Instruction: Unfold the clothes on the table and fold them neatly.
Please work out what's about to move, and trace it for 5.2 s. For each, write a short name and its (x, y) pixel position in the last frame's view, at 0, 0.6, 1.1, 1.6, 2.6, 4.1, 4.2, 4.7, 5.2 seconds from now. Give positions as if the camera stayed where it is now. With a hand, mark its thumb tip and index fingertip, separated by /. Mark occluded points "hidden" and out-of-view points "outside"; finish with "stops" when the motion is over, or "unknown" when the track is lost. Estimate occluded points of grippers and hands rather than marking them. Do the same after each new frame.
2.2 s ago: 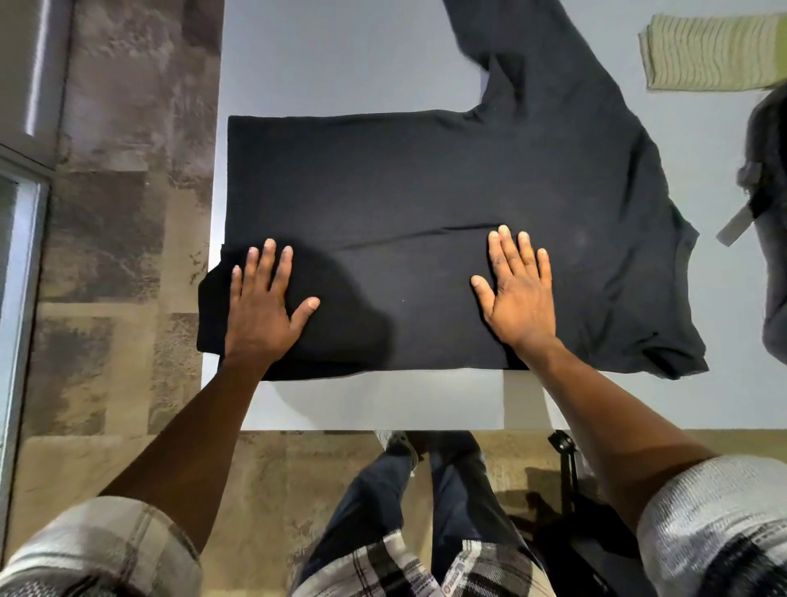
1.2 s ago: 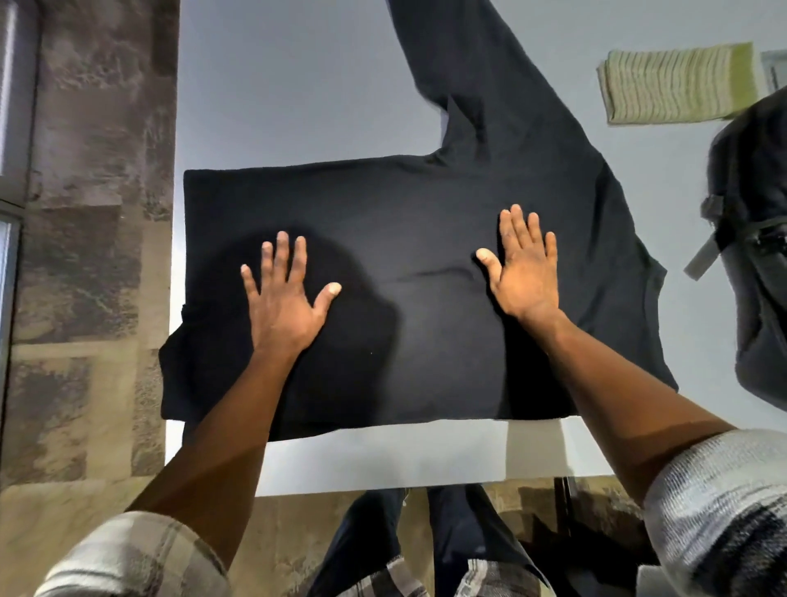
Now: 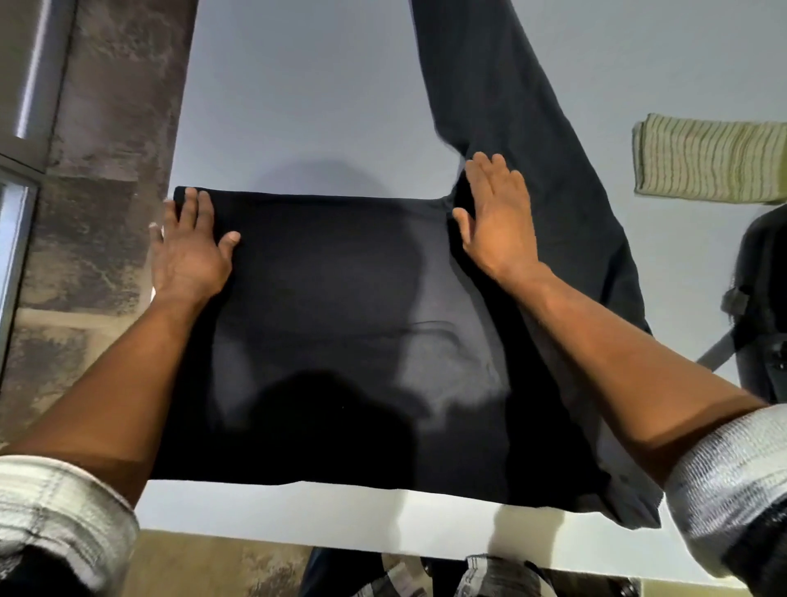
black long-sleeved shirt: (418, 326) (408, 324) (404, 349) (411, 367) (422, 358) stops
left hand: (227, 234)/(199, 196) (194, 211)/(197, 203) (156, 267)/(170, 263) (148, 355)/(172, 330) (317, 339)/(303, 294) (282, 378)/(255, 331) (250, 376)/(219, 331) (315, 419)/(293, 367) (292, 414)/(257, 365)
right hand: (462, 212)/(473, 168) (463, 202)/(462, 199) (482, 257)/(478, 250) (482, 351)/(480, 346) (337, 342)/(350, 295) (355, 392)/(363, 346) (376, 396)/(380, 350) (391, 432)/(387, 387) (471, 435)/(495, 392)

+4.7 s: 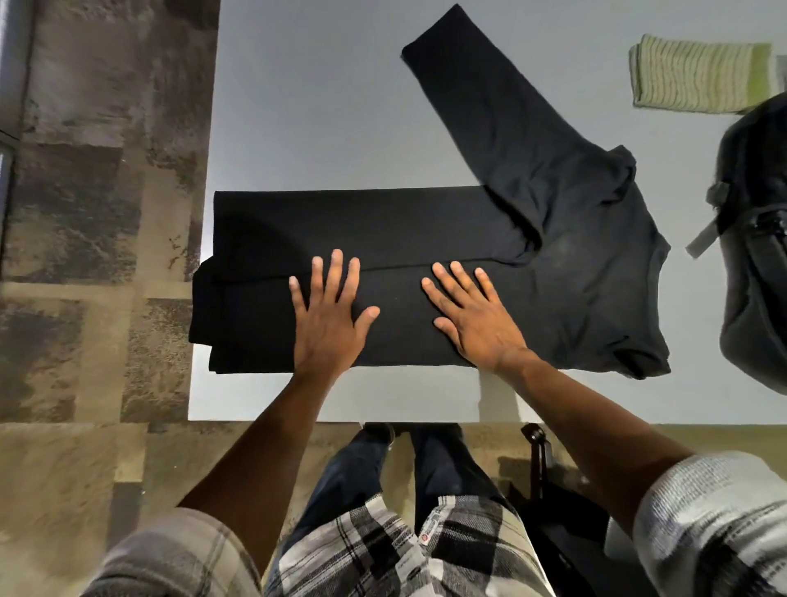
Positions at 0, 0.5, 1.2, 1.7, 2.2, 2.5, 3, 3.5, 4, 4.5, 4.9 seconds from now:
black long-sleeved shirt: (449, 265) (449, 265) (449, 265) (462, 278) (470, 280) (469, 272) (489, 256) (484, 260) (451, 279) (443, 278) (432, 280)
left hand: (371, 308)/(348, 263) (353, 301)/(315, 262) (442, 166)/(422, 133) (444, 64)/(423, 26) (454, 48)/(427, 44) (458, 26)/(434, 38) outside (393, 7)/(387, 30) (255, 243)/(243, 231) (256, 241)/(245, 240) (246, 213)/(233, 210)
right hand: (440, 317)/(433, 279) (513, 308)/(530, 272) (526, 206)/(549, 169) (519, 185)/(544, 153) (519, 185)/(540, 155) (515, 185)/(539, 153) (500, 217)/(541, 159) (573, 239)/(569, 214) (514, 295)/(502, 278) (549, 234)/(545, 236) (614, 179)/(639, 156)

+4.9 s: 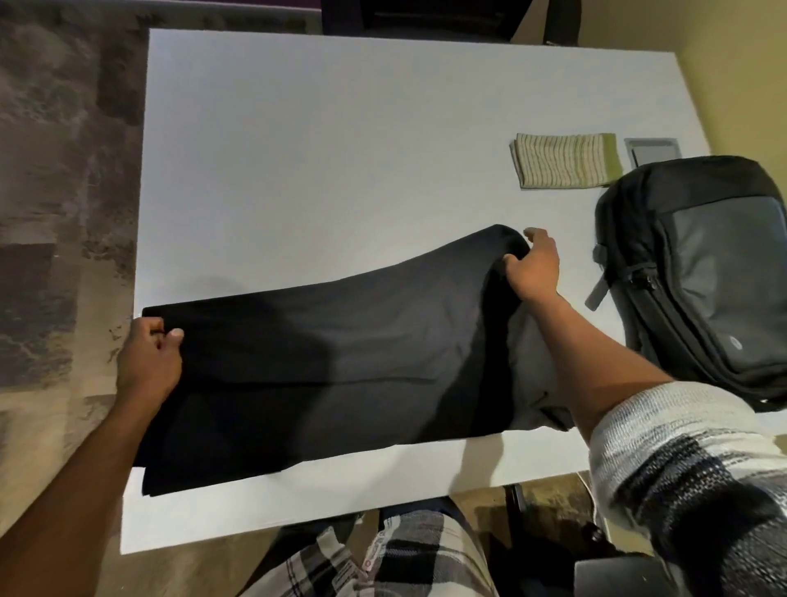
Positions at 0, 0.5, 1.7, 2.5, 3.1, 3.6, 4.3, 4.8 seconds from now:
left hand: (174, 329)/(162, 326) (166, 334)/(157, 334) (161, 338)/(148, 341) (300, 335)/(280, 296) (323, 357)/(298, 316) (343, 384)/(316, 339) (278, 426)/(247, 382) (343, 421)/(328, 374)
right hand: (510, 258)/(527, 236) (531, 243)/(522, 242) (520, 271)/(529, 277) (404, 312)/(420, 279) (367, 347)/(381, 309) (394, 365)/(417, 327) (420, 392)/(441, 354) (463, 401)/(477, 366)

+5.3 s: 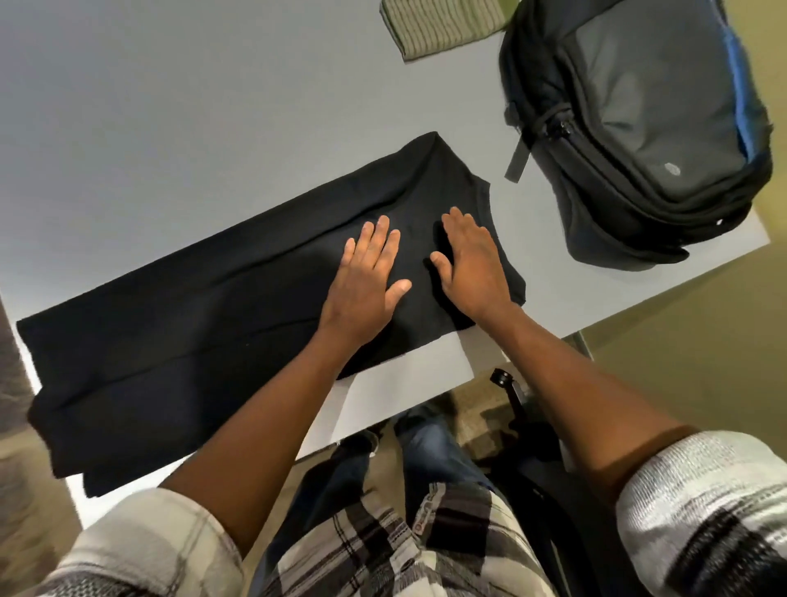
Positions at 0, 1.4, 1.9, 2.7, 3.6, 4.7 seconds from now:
black long-sleeved shirt: (289, 302) (289, 302) (289, 302) (289, 302) (289, 302) (315, 293)
left hand: (405, 277)/(391, 229) (430, 210)/(420, 171) (350, 226)/(310, 192) (384, 284)/(358, 241) (166, 400)/(128, 369) (79, 360)/(79, 376)
right hand: (437, 250)/(449, 215) (439, 211)/(435, 170) (430, 214)/(431, 176) (449, 267)/(462, 227) (293, 328)/(290, 277) (153, 431)/(135, 365)

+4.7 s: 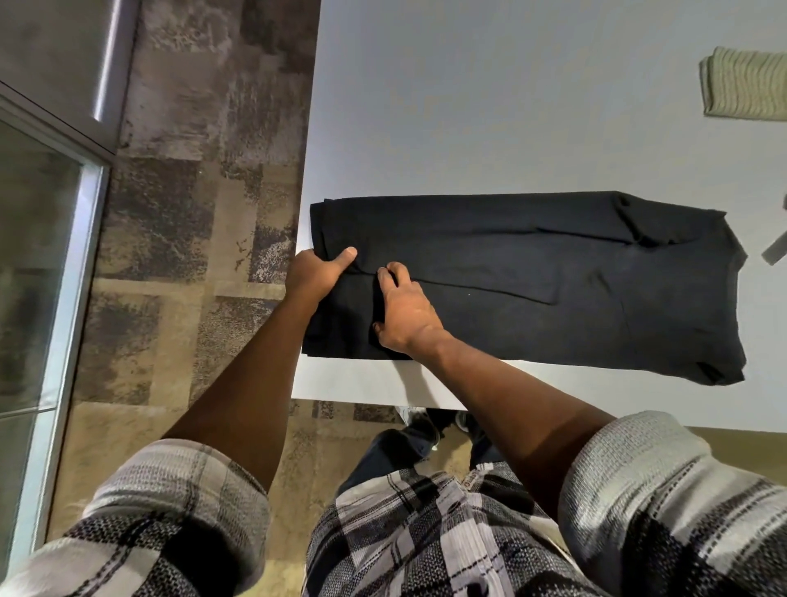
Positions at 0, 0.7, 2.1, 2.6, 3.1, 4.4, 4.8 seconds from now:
black long-sleeved shirt: (526, 281) (533, 280) (613, 293) (647, 277) (642, 278) (615, 279) (549, 258)
left hand: (352, 246)/(330, 259) (346, 240)/(332, 236) (585, 188)/(584, 177) (761, 213)/(752, 202) outside/(782, 241) (566, 242)/(536, 209) (481, 240)/(453, 261)
right hand: (377, 327)/(384, 269) (387, 301)/(396, 254) (604, 191)/(575, 174) (773, 206)/(736, 197) outside/(779, 260) (600, 286)/(610, 238) (573, 257)/(571, 234)

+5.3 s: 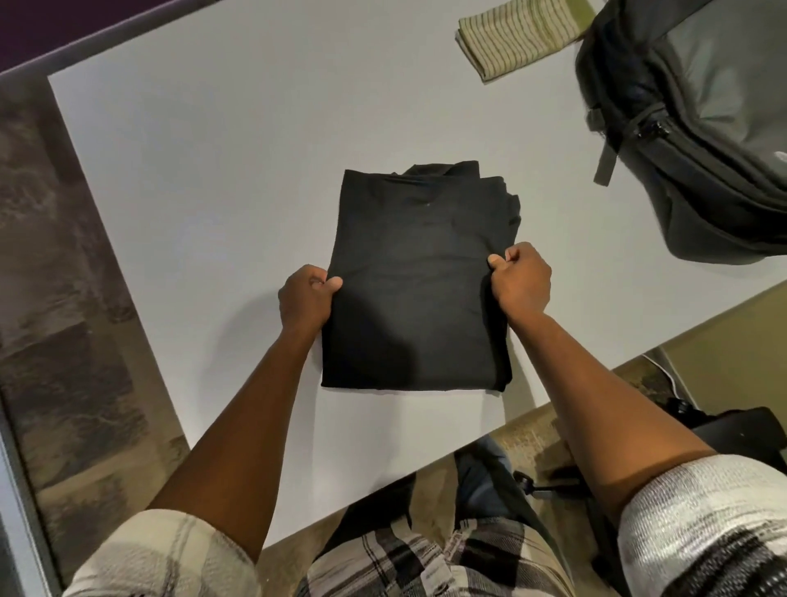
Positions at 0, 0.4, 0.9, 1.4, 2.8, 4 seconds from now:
left hand: (335, 274)/(328, 287) (349, 200)/(346, 225) (353, 174)/(344, 177) (348, 179)/(344, 158) (403, 316)/(371, 273) (357, 404)/(349, 355)
right hand: (499, 257)/(505, 267) (493, 209)/(506, 224) (489, 190)/(503, 197) (493, 184)/(490, 164) (443, 304)/(460, 264) (444, 403)/(446, 356)

